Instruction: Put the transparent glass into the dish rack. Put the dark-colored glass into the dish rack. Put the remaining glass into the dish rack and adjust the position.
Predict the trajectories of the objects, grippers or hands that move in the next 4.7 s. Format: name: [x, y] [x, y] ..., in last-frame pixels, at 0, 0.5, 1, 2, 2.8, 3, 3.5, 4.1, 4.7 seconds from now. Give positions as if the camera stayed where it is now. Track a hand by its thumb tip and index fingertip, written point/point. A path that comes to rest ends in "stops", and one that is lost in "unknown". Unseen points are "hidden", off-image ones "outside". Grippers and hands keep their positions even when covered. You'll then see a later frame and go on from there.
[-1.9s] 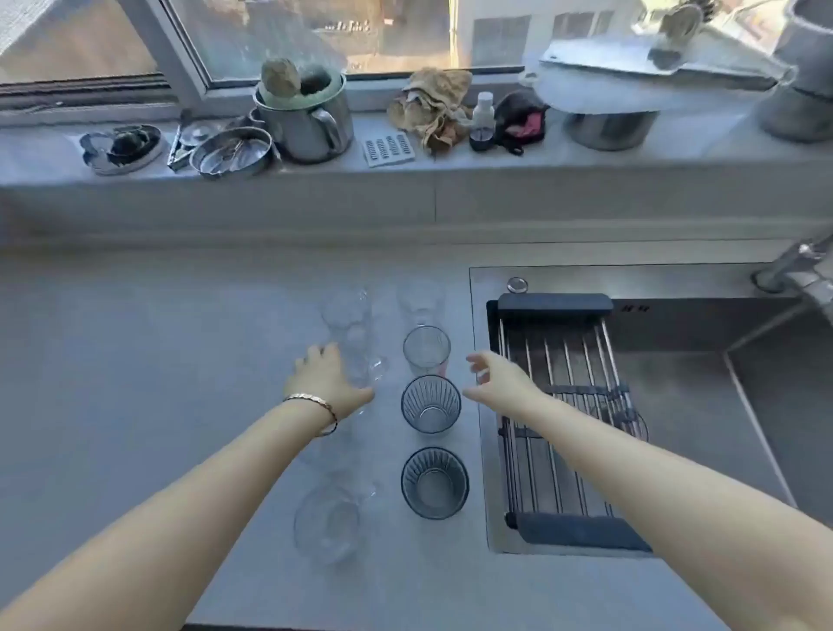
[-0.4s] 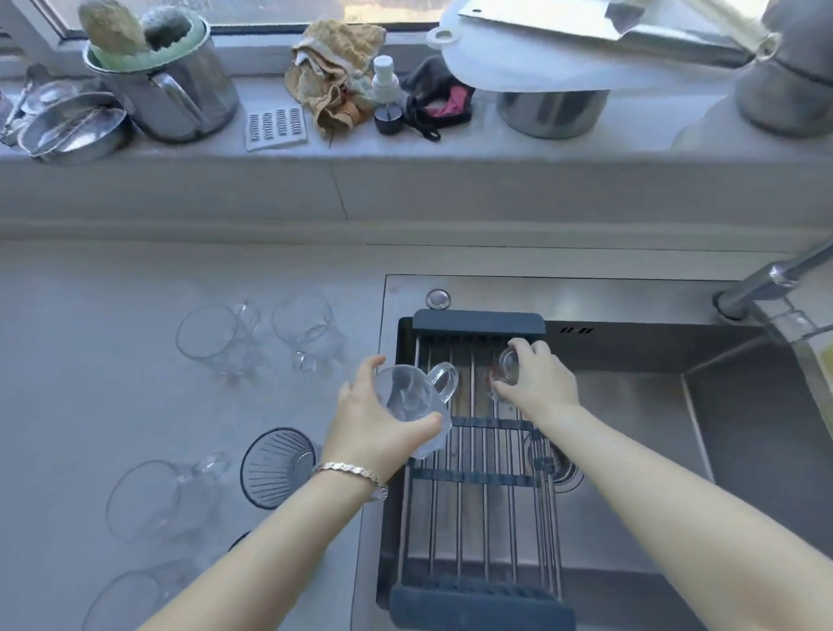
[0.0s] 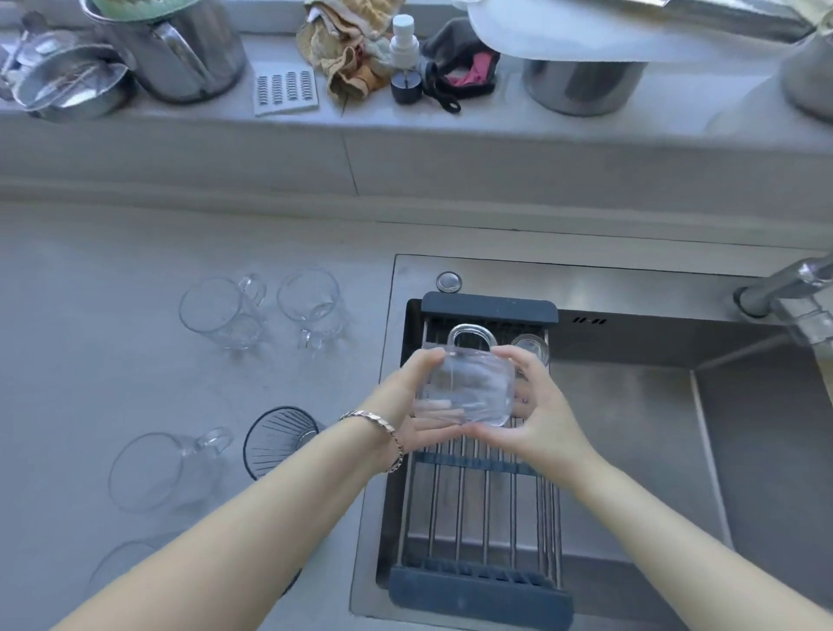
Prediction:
large clear glass mug: [469, 386] [458, 357] [477, 362] stops
dark ribbed glass: [282, 441] [282, 441] [282, 441] [524, 459] [523, 415] stops
large clear glass mug: [160, 474] [160, 474] [172, 463] [381, 429] [442, 469] [453, 461] [451, 424] [448, 417] [448, 417]
small clear glass mug: [221, 312] [221, 312] [221, 312] [221, 312] [221, 312] [221, 312] [221, 312] [221, 312] [242, 326]
small clear glass mug: [312, 304] [312, 304] [312, 304] [312, 304] [312, 304] [312, 304] [312, 304] [312, 304] [348, 343]
left hand: [451, 355]/[448, 370] [336, 387]/[340, 368] [208, 477]/[184, 404] [361, 405]/[356, 445] [423, 459]/[433, 442] [414, 440]/[405, 418] [318, 448]/[324, 431] [241, 357]/[175, 328] [274, 340]/[230, 301]
right hand: [458, 430]/[482, 350] [449, 382]/[447, 329] [323, 483]/[308, 394] [519, 477]/[535, 429] [464, 512]/[439, 401] [451, 503]/[442, 423] [469, 438]/[440, 393] [331, 342]/[358, 279] [324, 371]/[354, 327]

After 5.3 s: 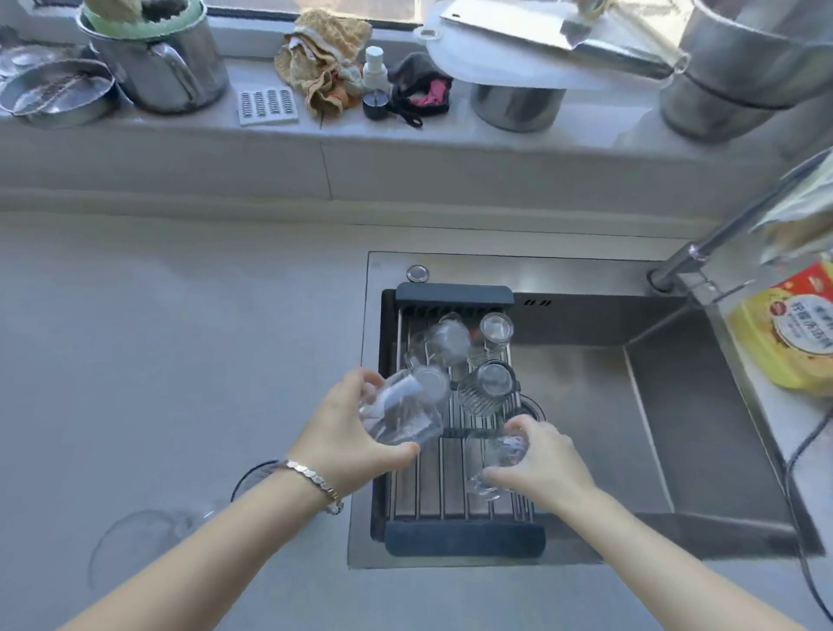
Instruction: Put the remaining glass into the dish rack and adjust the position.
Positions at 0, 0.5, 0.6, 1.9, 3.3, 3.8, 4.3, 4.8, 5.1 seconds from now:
small clear glass mug: [401, 411] [403, 445] [402, 448] [442, 442] hidden [440, 437] stops
small clear glass mug: [495, 462] [486, 421] [486, 426] [489, 424] [491, 418] stops
dark ribbed glass: [262, 484] [262, 484] [262, 484] [262, 484] [413, 503] [409, 498] [408, 504] [462, 501] [487, 490]
large clear glass mug: [141, 549] [141, 549] [141, 549] [141, 549] [141, 549] [161, 548] [225, 548] [274, 535] [286, 526]
left hand: [419, 443]/[389, 385] [409, 478]/[387, 418] [411, 479]/[392, 416] [451, 471]/[448, 411] [342, 517]/[332, 457] [210, 551]/[187, 502] [248, 562]/[240, 496] [295, 556]/[286, 481] [306, 548]/[300, 471]
right hand: [483, 474]/[500, 428] [455, 431]/[483, 404] [464, 439]/[480, 407] [481, 437]/[492, 400] [425, 532]/[430, 467] [412, 508]/[415, 452] [442, 497]/[405, 461] [475, 508]/[458, 451] [491, 504]/[490, 450]

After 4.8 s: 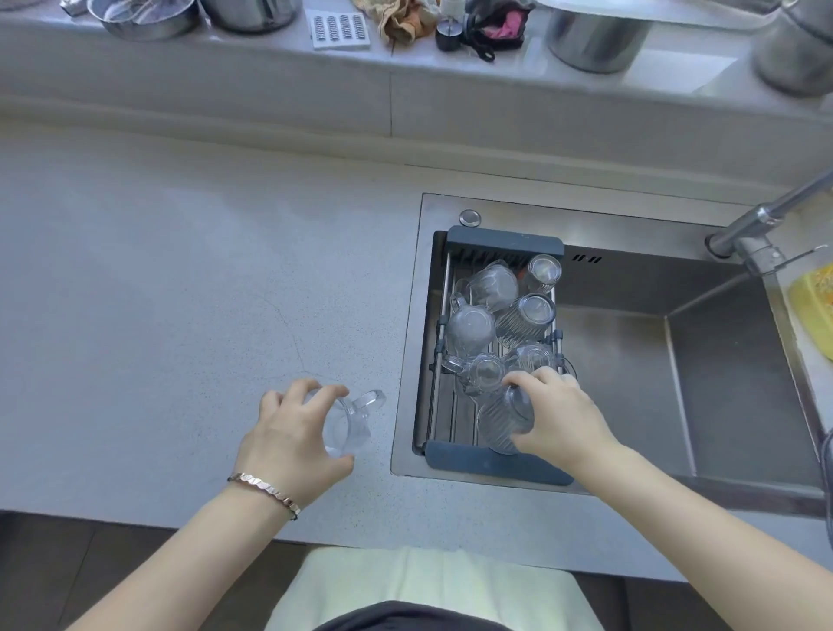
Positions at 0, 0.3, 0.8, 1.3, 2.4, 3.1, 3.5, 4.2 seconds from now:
large clear glass mug: [493, 288] [493, 288] [493, 288] [493, 288] [503, 280] [489, 269] [498, 262] [498, 262]
large clear glass mug: [470, 330] [470, 330] [470, 330] [470, 330] [470, 330] [470, 330] [476, 324] [484, 309]
dark ribbed glass: [508, 418] [528, 414] [520, 416] hidden hidden hidden hidden hidden
large clear glass mug: [337, 425] [348, 418] [417, 415] [497, 409] [488, 422] [491, 424] [494, 425] [485, 421]
left hand: [353, 447]/[346, 385] [364, 440]/[360, 376] [428, 427]/[414, 374] [463, 390]/[460, 359] [477, 283]/[492, 270] [492, 297]/[478, 262] [488, 320]/[500, 293] [461, 380]/[474, 378]
right hand: [514, 431]/[502, 380] [528, 432]/[531, 384] [492, 435]/[515, 370] [495, 438]/[498, 374] [515, 428]/[466, 386] [513, 432]/[470, 382] [510, 426]/[476, 386] [511, 418]/[469, 385]

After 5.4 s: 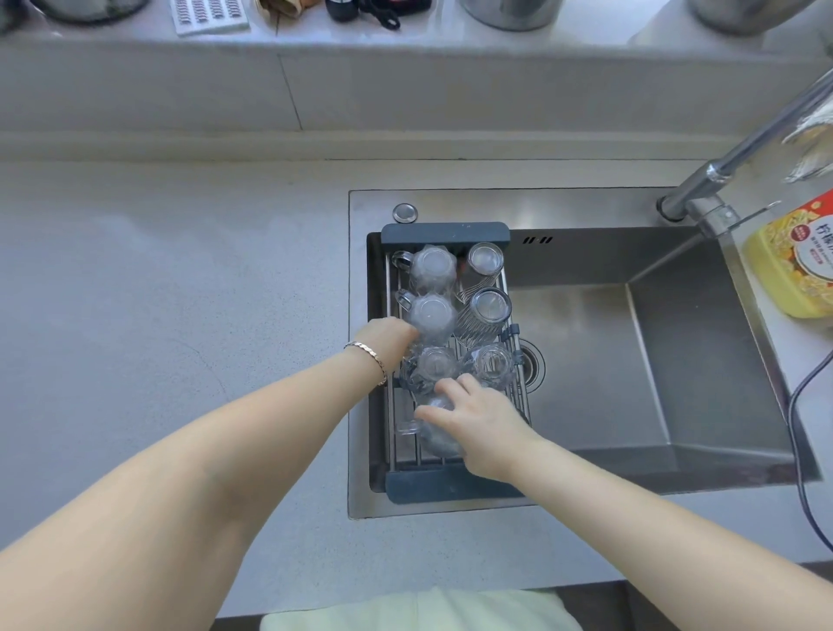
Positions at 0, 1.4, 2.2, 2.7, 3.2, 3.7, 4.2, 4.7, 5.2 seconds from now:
dark ribbed glass: hidden [507, 425] [507, 425] [507, 425] [507, 425] [507, 425] [494, 426] [488, 432] [494, 436]
left hand: [397, 342]/[410, 336] [390, 309]/[398, 299] [400, 349]/[406, 337] [405, 350]/[403, 342] [412, 432]/[405, 422] [393, 400]/[400, 399] [413, 431]/[423, 386] [429, 446]/[434, 391] [429, 441]/[429, 397]
right hand: [469, 437]/[419, 403] [412, 275]/[439, 253] [418, 328]/[436, 285] [416, 389]/[434, 339] [433, 394]/[445, 353] [420, 452]/[442, 397] [466, 426]/[483, 383] [466, 450]/[496, 406] [498, 392]/[462, 347]

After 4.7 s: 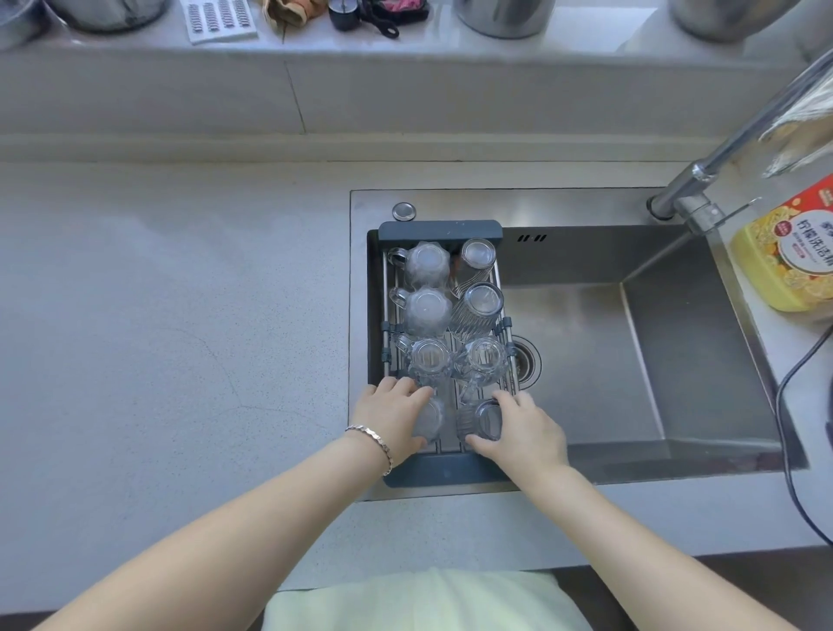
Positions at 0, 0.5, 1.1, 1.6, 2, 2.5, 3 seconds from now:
left hand: [426, 433]/[431, 380] [426, 428]/[426, 387] [430, 386]/[440, 344] [416, 379]/[436, 345] [421, 379]/[438, 359] [424, 339]/[434, 307] [410, 339]/[421, 306]
right hand: [462, 436]/[491, 395] [493, 381]/[459, 338] [480, 366]/[519, 335] [452, 366]/[510, 351] [464, 377]/[493, 345] [463, 309]/[479, 271] [466, 310]/[482, 274]

